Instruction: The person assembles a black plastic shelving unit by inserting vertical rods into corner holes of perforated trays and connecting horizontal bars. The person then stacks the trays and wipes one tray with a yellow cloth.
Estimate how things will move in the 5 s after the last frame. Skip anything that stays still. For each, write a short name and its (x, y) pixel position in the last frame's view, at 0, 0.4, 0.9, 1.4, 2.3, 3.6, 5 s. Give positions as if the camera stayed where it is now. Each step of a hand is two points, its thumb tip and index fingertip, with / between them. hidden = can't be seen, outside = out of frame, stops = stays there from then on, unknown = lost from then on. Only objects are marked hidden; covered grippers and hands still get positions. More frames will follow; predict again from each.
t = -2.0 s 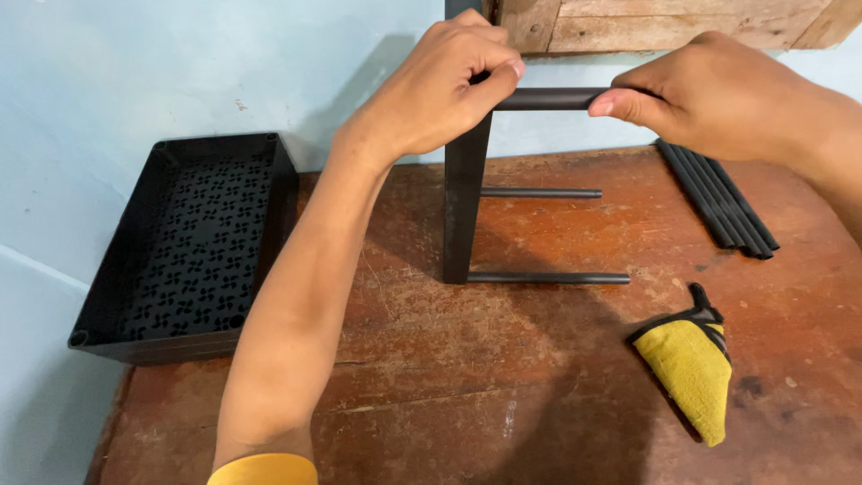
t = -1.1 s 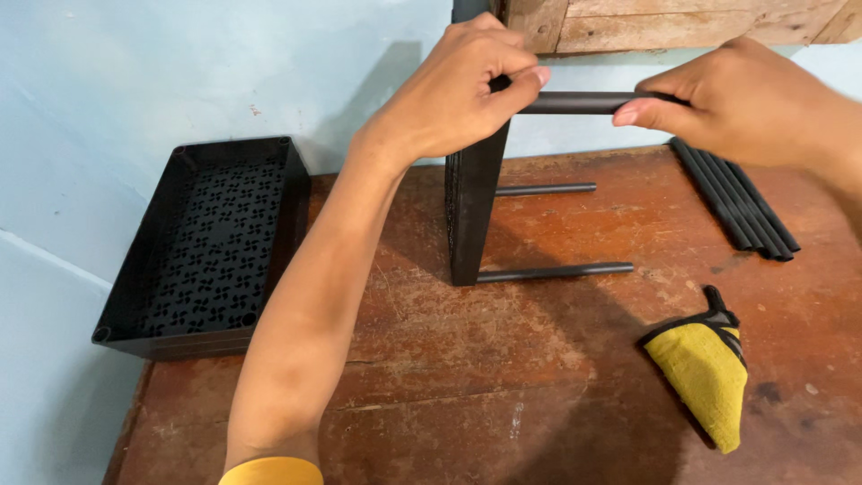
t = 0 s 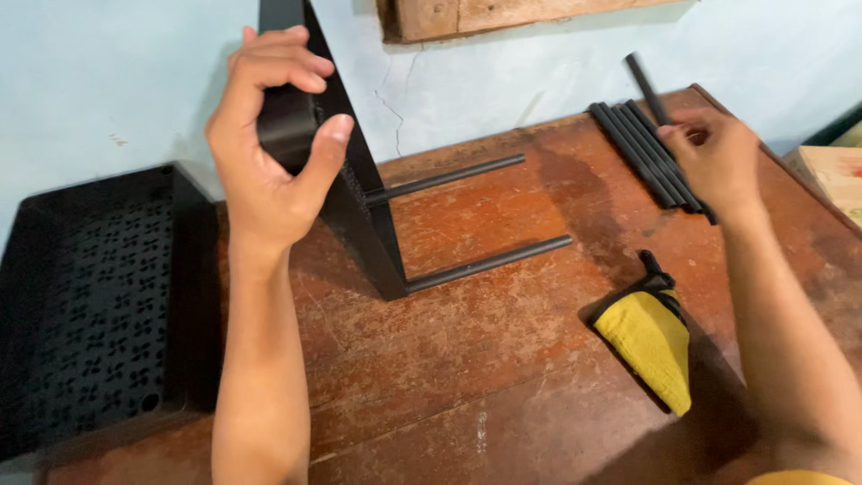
black perforated plastic tray: (343, 168) (349, 166) (354, 155) (361, 154) (359, 159) (355, 163) (363, 217)
black plastic rod: (671, 135) (645, 155) hidden hidden hidden hidden hidden
black plastic rod: (489, 263) (489, 263) (489, 263) (489, 263) (489, 263) (489, 263) (563, 209)
left hand: (342, 116)/(314, 90) (357, 131)/(330, 79) (360, 127)/(329, 82) (358, 124)/(328, 79) (362, 124)/(332, 78) (356, 122)/(326, 80) (276, 199)/(268, 200)
right hand: (665, 132)/(675, 123) (610, 157)/(622, 151) (610, 164)/(664, 114) (628, 159)/(683, 129) (652, 144)/(701, 138) (698, 120)/(716, 125) (608, 135)/(598, 193)

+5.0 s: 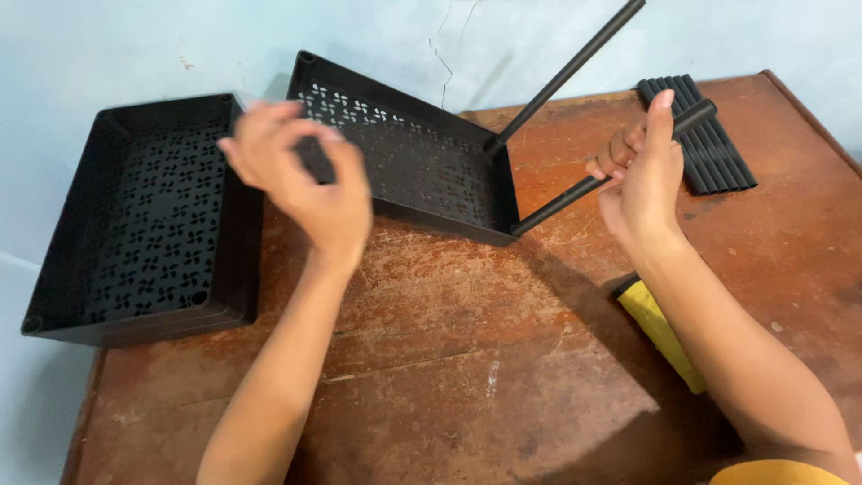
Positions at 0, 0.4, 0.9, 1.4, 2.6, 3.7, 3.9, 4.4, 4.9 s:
black perforated plastic tray: (407, 159) (426, 193) (428, 195) (424, 197) (425, 197) (423, 196) (426, 196) (422, 200) (421, 202)
black plastic rod: (613, 171) (606, 156) (594, 150) (587, 149) (588, 149) (631, 126) (643, 115) (649, 111) (698, 84)
left hand: (329, 125)/(322, 124) (506, 249)/(494, 221) (510, 255)/(502, 244) (508, 252)/(499, 240) (543, 254)/(534, 200) (540, 249)/(550, 204) (542, 249)/(554, 202) (542, 243)/(549, 194) (542, 243)/(549, 194)
right hand: (676, 96)/(653, 159) (617, 94)/(623, 150) (566, 171)/(558, 182) (555, 191)/(552, 187) (549, 168)/(565, 205) (641, 96)/(659, 156) (659, 86)/(679, 155) (637, 100)/(653, 164) (710, 72)/(703, 77)

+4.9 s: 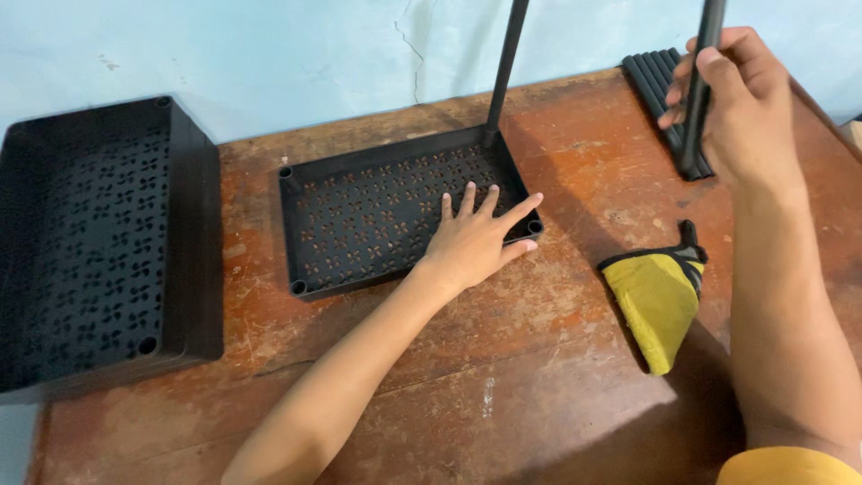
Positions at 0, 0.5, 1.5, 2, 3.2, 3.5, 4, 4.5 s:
black plastic rod: (703, 74) (650, 111) (636, 119) stops
black plastic rod: (506, 65) (506, 65) (506, 65) (506, 65) (506, 65) (506, 65) (506, 65) (504, 30)
left hand: (537, 247)/(541, 194) (535, 246)/(538, 195) (535, 245)/(538, 195) (533, 245)/(538, 196) (535, 248)/(540, 197) (534, 248)/(539, 198) (535, 239)/(520, 186) (485, 142)/(465, 122)
right hand: (710, 59)/(702, 64) (652, 127)/(668, 111) (649, 133)/(722, 90) (647, 140)/(707, 112) (643, 138)/(701, 110) (647, 129)/(704, 105) (583, 80)/(613, 36) (477, 37)/(481, 67)

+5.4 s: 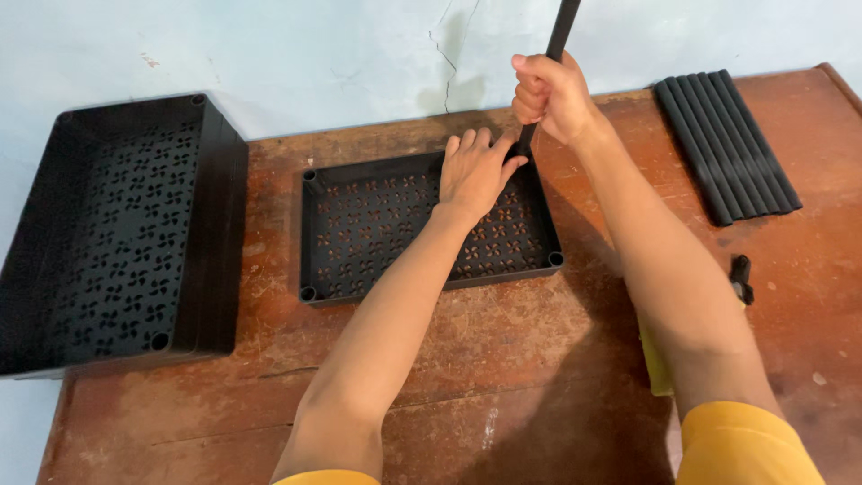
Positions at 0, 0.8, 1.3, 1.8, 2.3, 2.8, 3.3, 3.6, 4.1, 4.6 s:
black plastic rod: (552, 57) (557, 48) (549, 45) (548, 50) (574, 53) (711, 15) (699, 113) (673, 140) (675, 152) (675, 152)
right hand: (522, 58)/(555, 85) (510, 88)/(550, 109) (508, 79)/(544, 104) (509, 90)/(550, 110) (535, 49)/(549, 100) outside (690, 122)/(711, 107) (670, 150)/(688, 137) (666, 154)/(742, 106) (677, 176)/(750, 121)

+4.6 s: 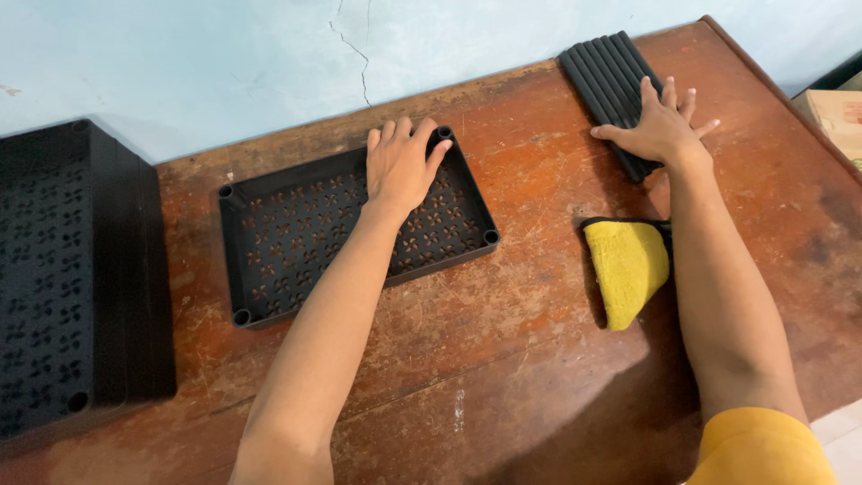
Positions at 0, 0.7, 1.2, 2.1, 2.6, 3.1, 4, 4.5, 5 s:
black perforated plastic tray: (353, 226) (352, 226) (349, 227) (341, 240) (343, 277) (203, 285) outside outside outside
left hand: (446, 143)/(430, 131) (444, 143)/(429, 127) (442, 146)/(424, 121) (224, 271)/(206, 252) (202, 273)/(191, 248) outside outside outside outside
right hand: (595, 139)/(648, 79) (589, 122)/(655, 69) (539, 109)/(594, 42) (398, 175)/(400, 132) (363, 196)/(371, 184) (281, 195)/(300, 189) outside (31, 280)/(66, 216) (14, 284)/(75, 248)

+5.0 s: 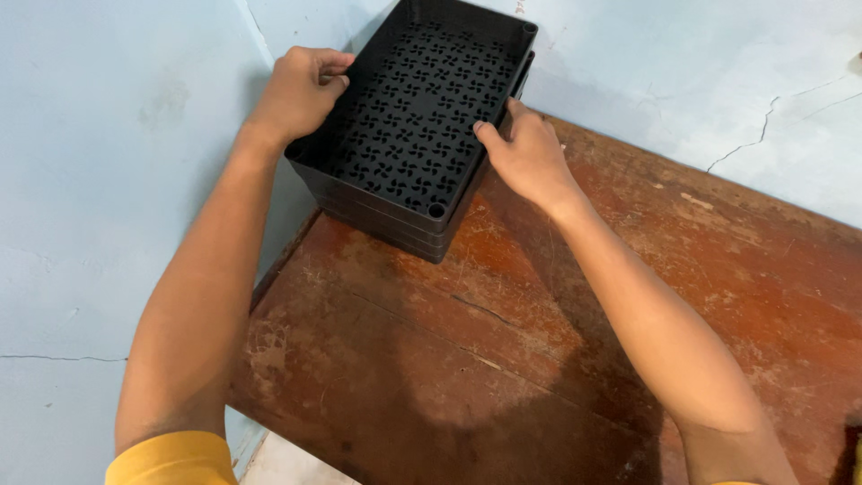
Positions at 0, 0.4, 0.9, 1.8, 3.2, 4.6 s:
left hand: (344, 79)/(349, 56) (345, 84)/(347, 58) (345, 82)/(349, 59) (351, 87)/(348, 83) (633, 165)/(640, 101) (688, 260)/(681, 188)
right hand: (479, 123)/(508, 124) (483, 122)/(503, 101) (472, 125)/(487, 120) (479, 115)/(522, 90) (684, 182)/(728, 123) (767, 281)/(838, 232)

